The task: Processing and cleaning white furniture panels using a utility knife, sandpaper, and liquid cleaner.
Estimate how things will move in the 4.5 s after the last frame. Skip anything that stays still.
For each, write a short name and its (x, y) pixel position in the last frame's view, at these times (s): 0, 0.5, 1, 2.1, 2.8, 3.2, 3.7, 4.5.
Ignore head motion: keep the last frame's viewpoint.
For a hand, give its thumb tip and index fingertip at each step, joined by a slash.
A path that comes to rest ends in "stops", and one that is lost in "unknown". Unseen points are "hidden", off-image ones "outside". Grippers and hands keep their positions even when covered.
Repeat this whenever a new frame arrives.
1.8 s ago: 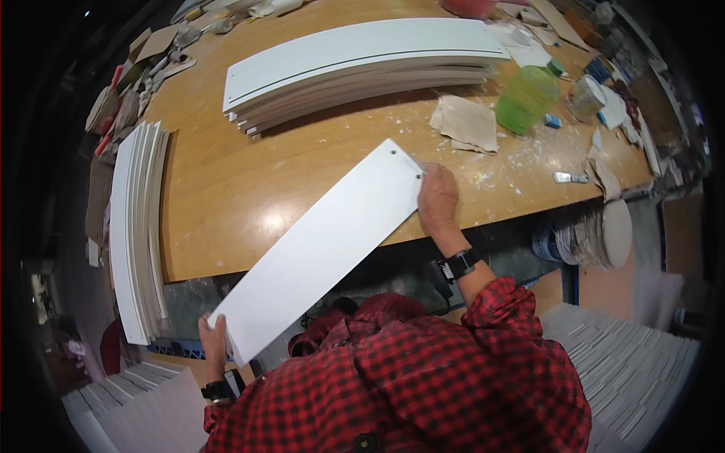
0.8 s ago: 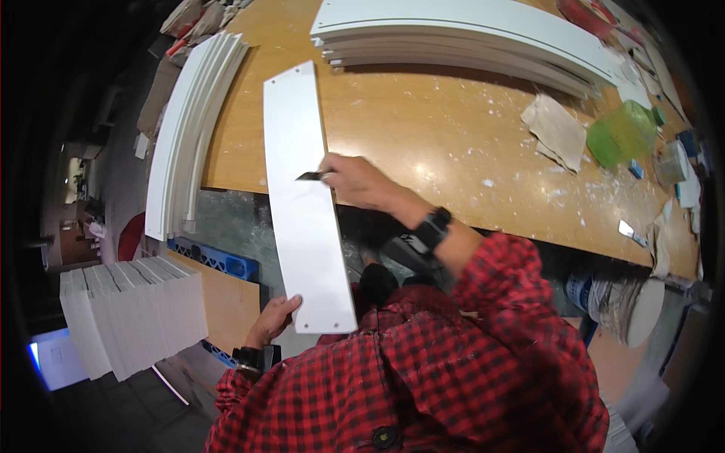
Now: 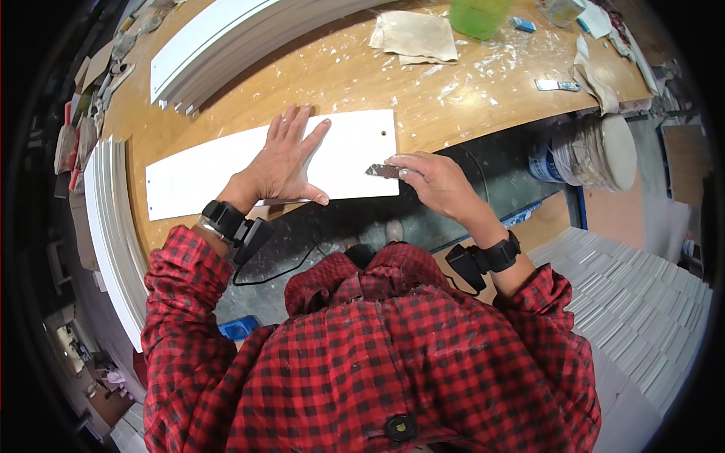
bare utility knife blade: (384, 171) (384, 172) (383, 181) (383, 174) (383, 219) (399, 193) (417, 164) (458, 88)
right hand: (405, 174)/(394, 161) (408, 182)/(396, 168) (407, 182)/(395, 173) (400, 178)/(389, 166) (403, 217)/(392, 207) (403, 198)/(395, 196) (399, 182)/(406, 177) (471, 108)/(469, 94)

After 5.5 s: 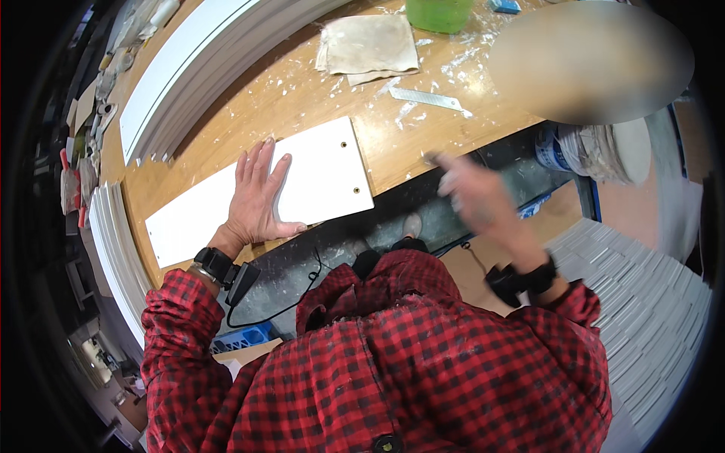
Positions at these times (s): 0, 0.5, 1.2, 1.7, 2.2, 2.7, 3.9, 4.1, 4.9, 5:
slim blue-handled tool: (437, 161) (388, 208) (387, 223) (378, 206) (385, 205) (376, 184) (458, 116) (403, 164) (380, 209) (382, 219)
right hand: (457, 178)/(445, 158) (398, 222)/(391, 195) (396, 237)/(388, 214) (392, 230)/(382, 203) (409, 228)/(385, 199) (404, 198)/(380, 167) (461, 135)/(454, 110) (404, 180)/(397, 152) (365, 215)/(375, 191) (373, 218)/(380, 197)

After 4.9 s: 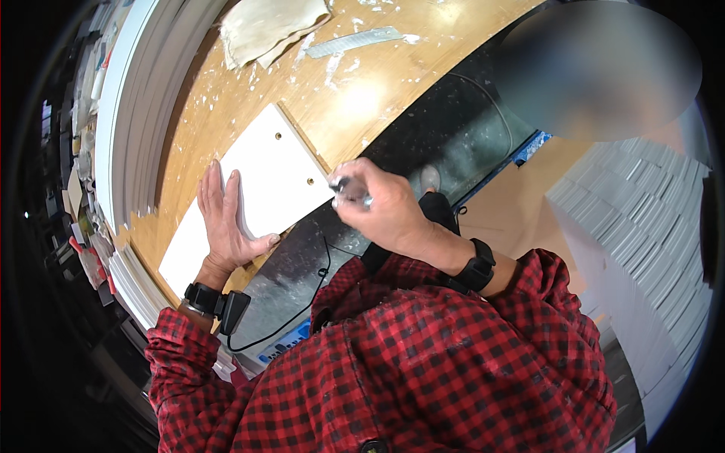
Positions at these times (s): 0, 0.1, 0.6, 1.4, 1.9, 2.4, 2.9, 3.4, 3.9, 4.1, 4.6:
bare utility knife blade: (353, 41) (353, 41) (353, 41) (360, 110) hidden hidden hidden (423, 154) (422, 153) (423, 155) (423, 168)
slim blue-handled tool: (351, 190) (356, 201) outside outside stops
right hand: (339, 202)/(339, 172) (348, 203)/(346, 176) outside (364, 122)/(353, 111) (359, 190)/(344, 189) (567, 128)/(570, 100) (461, 244)/(459, 244) (456, 257)/(454, 258) (459, 257)/(459, 254) (460, 256)/(460, 254) (456, 241)/(453, 245)

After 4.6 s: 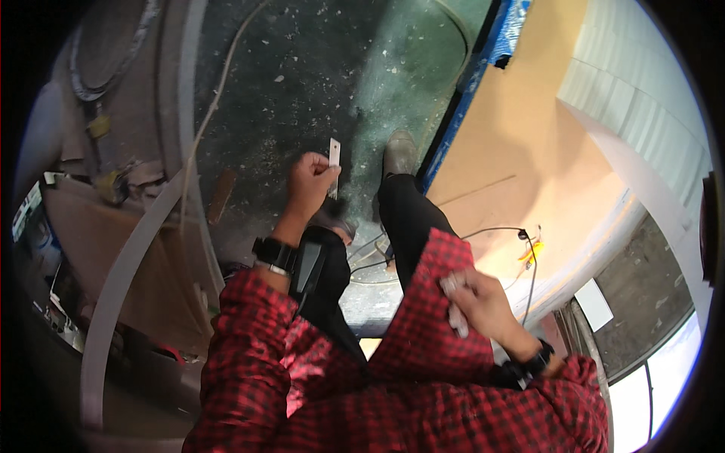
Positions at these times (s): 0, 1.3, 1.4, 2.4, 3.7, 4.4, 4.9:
left hand: (335, 169)/(326, 167) outside/(122, 449) outside/(122, 448) outside/(125, 441) outside/(125, 445) outside/(120, 440) outside/(128, 430)

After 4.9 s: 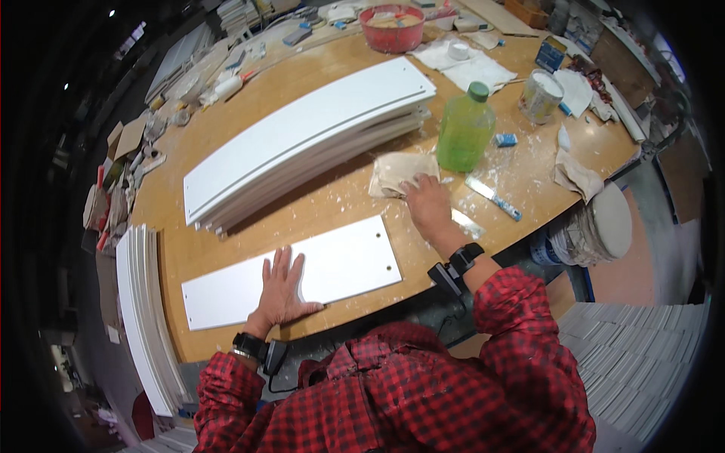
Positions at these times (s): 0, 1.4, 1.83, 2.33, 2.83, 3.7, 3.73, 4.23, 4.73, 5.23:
folded beige cloth: (403, 174) (490, 216) (531, 257) (555, 273) (527, 244) (489, 227) (488, 225) (308, 288) (342, 301) (338, 255)
green plastic bottle: (466, 129) (466, 129) (466, 129) (473, 145) (511, 209) (414, 162) (412, 163) (426, 161) stops
left hand: (323, 308)/(296, 256) (486, 228)/(490, 231) (413, 136)/(389, 94) (460, 153)/(458, 110) (475, 209)/(506, 192) (409, 193)/(386, 158) (394, 202)/(373, 167) (281, 272)/(272, 251) (283, 280)/(272, 260) (285, 289)/(278, 268)
right hand: (409, 201)/(407, 177) (466, 241)/(470, 217) (531, 253)/(516, 246) (553, 272)/(536, 262) (533, 240)/(511, 229) (498, 230)/(476, 221) (495, 233)/(475, 224) (325, 308)/(314, 284) (358, 320)/(348, 296) (331, 281)/(322, 253)

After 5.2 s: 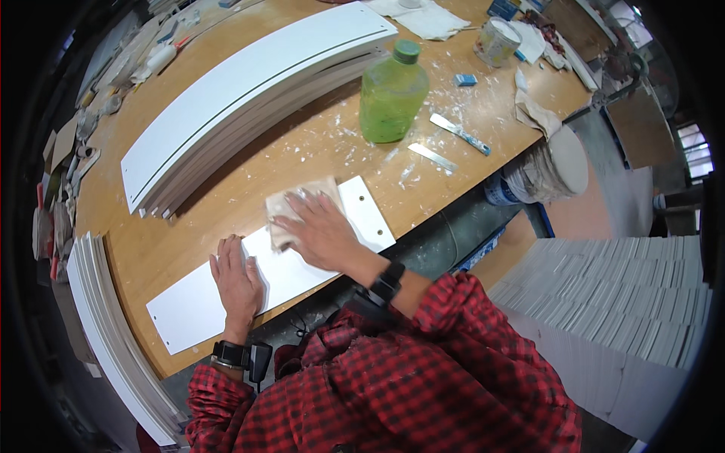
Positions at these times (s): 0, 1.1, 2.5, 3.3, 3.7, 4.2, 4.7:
white furniture panel: (272, 266) (272, 266) (272, 266) (276, 294) (165, 321) (74, 377) (95, 352)
folded beige cloth: (304, 211) (306, 233) (360, 188) (392, 225) (363, 191) (312, 224) (324, 224)
left hand: (250, 263)/(237, 241) (223, 283)/(196, 273) (206, 303)/(181, 292) (279, 314)/(262, 283) (167, 328)/(155, 344) unknown
right hand: (299, 242)/(284, 213) (312, 261)/(292, 236) (337, 218)/(332, 187) (403, 234)/(376, 230) (385, 206)/(368, 187) (327, 233)/(309, 224) (331, 233)/(315, 217)

